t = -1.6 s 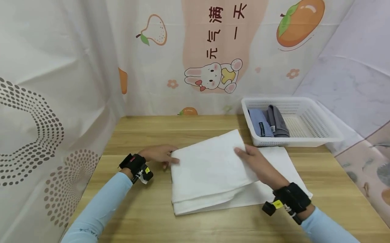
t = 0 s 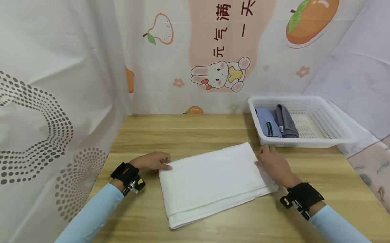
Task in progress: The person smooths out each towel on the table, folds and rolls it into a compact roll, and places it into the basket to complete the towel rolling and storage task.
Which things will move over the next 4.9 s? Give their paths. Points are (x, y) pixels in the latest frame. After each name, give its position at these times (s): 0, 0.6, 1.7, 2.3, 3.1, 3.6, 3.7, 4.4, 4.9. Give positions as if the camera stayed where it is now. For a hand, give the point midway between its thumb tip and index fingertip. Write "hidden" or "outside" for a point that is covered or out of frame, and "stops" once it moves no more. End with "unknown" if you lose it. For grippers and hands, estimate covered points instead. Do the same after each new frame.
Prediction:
white towel: (216, 184) (205, 179) (216, 170) (214, 167) (214, 167) (215, 163) (215, 162) (215, 161) (215, 159)
left hand: (172, 169) (174, 176) (210, 192) (202, 214) (199, 205) (198, 186) (198, 187) (203, 196) (203, 185)
right hand: (262, 159) (238, 164) (216, 138) (232, 214) (238, 208) (240, 191) (241, 190) (236, 204) (237, 192)

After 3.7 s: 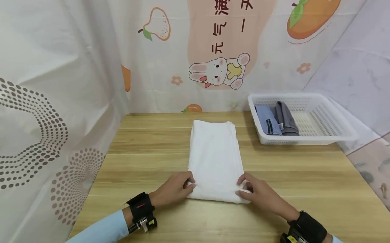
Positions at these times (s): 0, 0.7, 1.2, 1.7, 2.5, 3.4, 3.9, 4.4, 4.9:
white towel: (215, 162) (215, 161) (215, 159) (214, 155) (214, 153) (214, 152) stops
left hand: (198, 187) (204, 197) (203, 186) (201, 177) (202, 172) (203, 174) (200, 162) (199, 157) (204, 161)
right hand: (241, 190) (237, 204) (238, 191) (237, 180) (238, 177) (238, 175) (237, 164) (239, 161) (238, 159)

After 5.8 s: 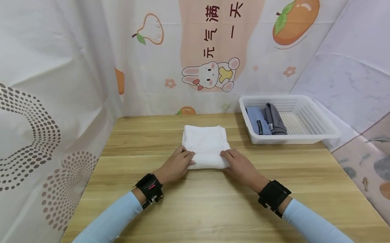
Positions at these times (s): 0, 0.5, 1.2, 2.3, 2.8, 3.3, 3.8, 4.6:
white towel: (206, 148) (207, 148) (207, 154) (204, 151) (205, 152) (205, 150) (206, 155) (207, 158)

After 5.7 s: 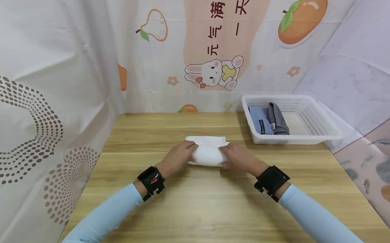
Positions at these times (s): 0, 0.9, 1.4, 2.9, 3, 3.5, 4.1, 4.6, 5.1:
left hand: (202, 154) (197, 160) (199, 151) (199, 155) stops
right hand: (226, 158) (225, 156) (227, 156) (230, 160) (228, 161) (217, 155) stops

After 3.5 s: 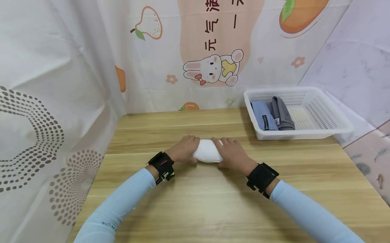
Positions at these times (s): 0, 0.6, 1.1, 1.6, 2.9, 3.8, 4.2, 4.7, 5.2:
white towel: (207, 151) (208, 150) (208, 152) (207, 152) (210, 150) (260, 109) (256, 107) (260, 105) (266, 104)
left hand: (202, 153) (203, 154) (202, 156) (200, 154) (199, 151) (269, 136) stops
right hand: (218, 154) (220, 153) (219, 155) (219, 155) (230, 152) (282, 118) (279, 117) (282, 114) (287, 115)

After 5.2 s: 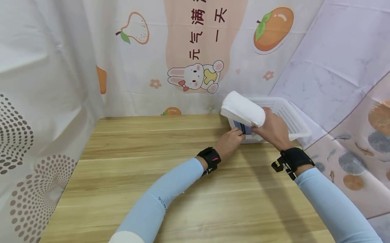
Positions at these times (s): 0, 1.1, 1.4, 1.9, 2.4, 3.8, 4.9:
white towel: (243, 110) (259, 108) (265, 106) (269, 106) (272, 105) (274, 107) (275, 112)
right hand: (261, 119) (277, 119) (281, 118) (285, 118) (287, 117) (289, 118) (288, 123)

